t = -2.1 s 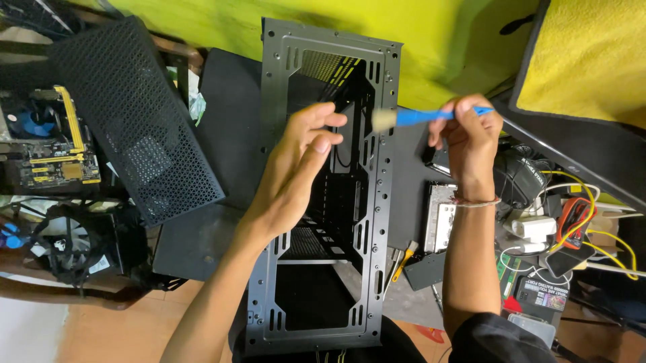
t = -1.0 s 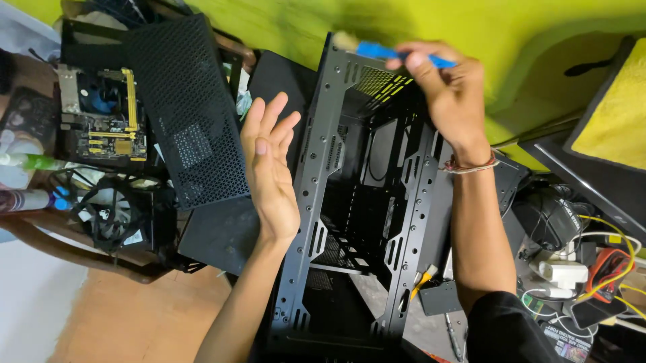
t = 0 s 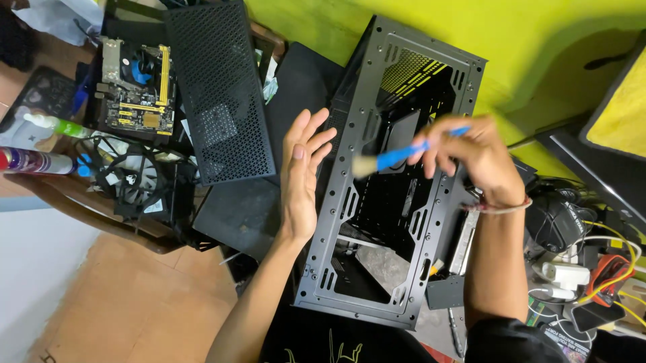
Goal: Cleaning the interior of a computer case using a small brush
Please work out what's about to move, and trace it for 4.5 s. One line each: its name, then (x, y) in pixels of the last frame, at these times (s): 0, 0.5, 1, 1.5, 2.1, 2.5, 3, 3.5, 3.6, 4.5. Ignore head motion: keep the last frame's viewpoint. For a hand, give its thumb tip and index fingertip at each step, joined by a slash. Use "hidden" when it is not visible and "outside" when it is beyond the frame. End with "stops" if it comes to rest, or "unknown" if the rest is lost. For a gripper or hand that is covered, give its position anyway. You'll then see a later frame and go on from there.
small blue-handled brush: (409, 151) (405, 182) (354, 289) (367, 337) (368, 346) (331, 346) (313, 346) (316, 348) (319, 348) (242, 324)
left hand: (297, 149)/(305, 112) (283, 184)/(296, 144) (255, 232)/(280, 191) (240, 275)/(272, 234) (246, 303)/(272, 261) (278, 343)/(279, 308) (257, 330)/(260, 308) (255, 326)/(259, 309) (257, 325)/(262, 308) (237, 302)/(248, 300)
right hand: (434, 136)/(423, 147) (424, 180)/(409, 182) (375, 284)/(360, 286) (393, 334)/(378, 331) (398, 355)/(382, 344) (360, 357)/(345, 343) (340, 355)/(327, 344) (346, 358)/(334, 344) (350, 358)/(338, 345) outside/(241, 355)

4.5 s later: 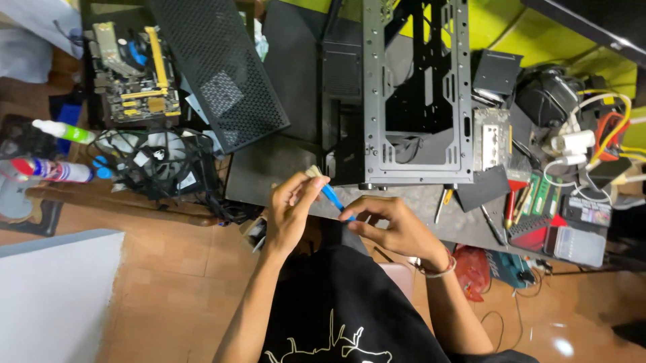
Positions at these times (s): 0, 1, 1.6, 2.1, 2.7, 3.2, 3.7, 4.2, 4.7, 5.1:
small blue-handled brush: (331, 196) (421, 231) (341, 200) (373, 66) (475, 39) (513, 76) (498, 90) (475, 93) (427, 131) (373, 164)
black computer case: (406, 79) (406, 79) (406, 79) (403, 69) (398, 86) (384, 87) (396, 94) stops
left hand: (320, 179)/(327, 181) (428, 237)/(431, 225) (348, 212)/(336, 196) (333, 131)/(330, 123) (327, 135)/(318, 133) (313, 110)/(311, 117) (343, 108)/(332, 104) (386, 114)/(384, 112) (392, 142)/(393, 143) (373, 159)/(371, 155)
right hand: (347, 225)/(340, 218) (445, 239)/(441, 233) (351, 219)/(354, 217) (351, 113)/(377, 100) (429, 101)/(458, 69) (476, 118)/(498, 98) (469, 118)/(481, 107) (472, 106)/(472, 112) (418, 138)/(419, 141) (365, 176)/(376, 177)

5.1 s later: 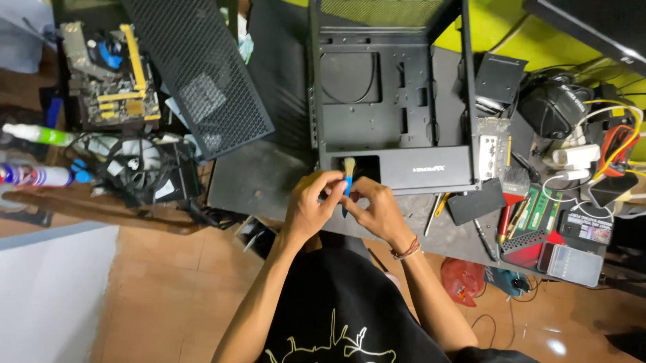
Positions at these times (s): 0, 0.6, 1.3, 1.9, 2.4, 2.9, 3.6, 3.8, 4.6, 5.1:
small blue-handled brush: (347, 186) (356, 169) (354, 193) (357, 161) (287, 186) (266, 177) (269, 167) stops
left hand: (345, 183)/(343, 178) (286, 161)/(290, 156) (309, 183)/(310, 175) (309, 180)/(309, 171) (264, 183)/(277, 204) (260, 203)/(256, 196) (190, 239)/(199, 235) (156, 249)/(164, 244) (149, 249)/(158, 243) (206, 225)/(211, 220)
right hand: (337, 198)/(349, 200) (363, 183)/(362, 174) (364, 203)/(357, 196) (367, 167)/(362, 164) (307, 210)/(289, 201) (275, 200)/(263, 192) (210, 220)/(205, 217) (178, 241)/(164, 228) (171, 248)/(159, 230) (212, 221)/(197, 198)

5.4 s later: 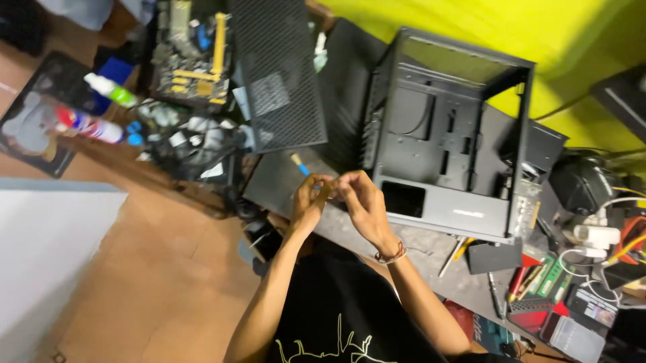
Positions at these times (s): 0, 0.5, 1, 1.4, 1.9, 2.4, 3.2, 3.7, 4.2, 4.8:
small blue-handled brush: (304, 169) (304, 169) (319, 171) (326, 175) (407, 163) (404, 137) (402, 144) (396, 154) (404, 117) (415, 131)
left hand: (327, 182)/(329, 177) (342, 186)/(339, 179) (330, 202)/(326, 186) (339, 199)/(334, 198) (403, 200)/(388, 190) (370, 155)/(367, 145) (356, 145)/(363, 144) (356, 144)/(364, 145) stops
right hand: (343, 183)/(336, 183) (401, 179)/(396, 185) (369, 196)/(368, 200) (383, 198)/(382, 202) (400, 177)/(400, 170) (425, 127)/(408, 133) (420, 127)/(407, 135) (412, 140)/(398, 148) (425, 114)/(412, 112) (434, 120)/(416, 127)

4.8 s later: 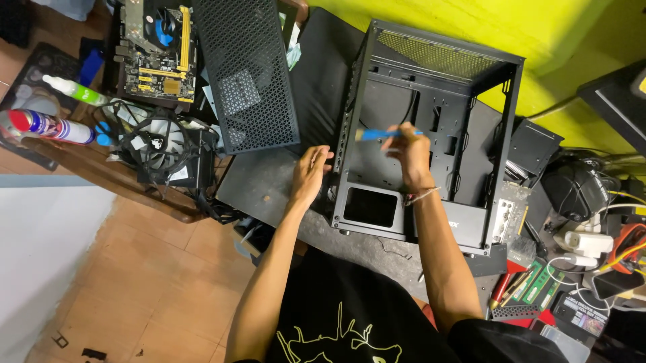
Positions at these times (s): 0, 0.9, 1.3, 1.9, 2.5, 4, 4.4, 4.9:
small blue-handled brush: (387, 134) (379, 173) (393, 171) (379, 196) (383, 197) (404, 209) (379, 204) (392, 194)
left hand: (324, 150)/(328, 148) (332, 154)/(334, 150) (334, 150)/(339, 143) (338, 152)/(346, 145) (340, 154)/(348, 147) (370, 158)/(381, 154) (369, 156)/(379, 153) (377, 160)/(385, 156)
right hand: (404, 124)/(386, 130) (395, 155)/(378, 166) (417, 176)/(402, 170) (397, 190)/(378, 192) (399, 190)/(381, 193) (418, 187)/(403, 202) (389, 196)/(383, 198) (408, 182)/(402, 184)

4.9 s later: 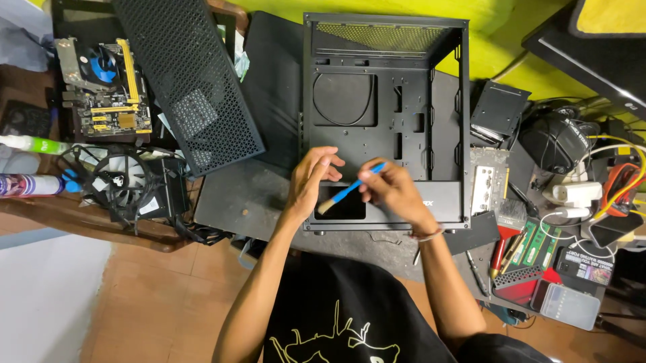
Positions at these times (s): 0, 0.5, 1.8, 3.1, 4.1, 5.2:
small blue-handled brush: (351, 188) (391, 192) (327, 166) (342, 208) (444, 202) (395, 181)
left hand: (325, 157)/(336, 151) (337, 168)/(345, 161) (256, 181)/(273, 169) (305, 173)/(323, 165) (408, 168)/(420, 170) (337, 155)/(353, 151)
right hand: (363, 173)/(359, 176) (400, 174)/(392, 183) (335, 151)/(331, 153) (354, 184)/(345, 202) (421, 203)/(424, 203) (388, 181)/(397, 199)

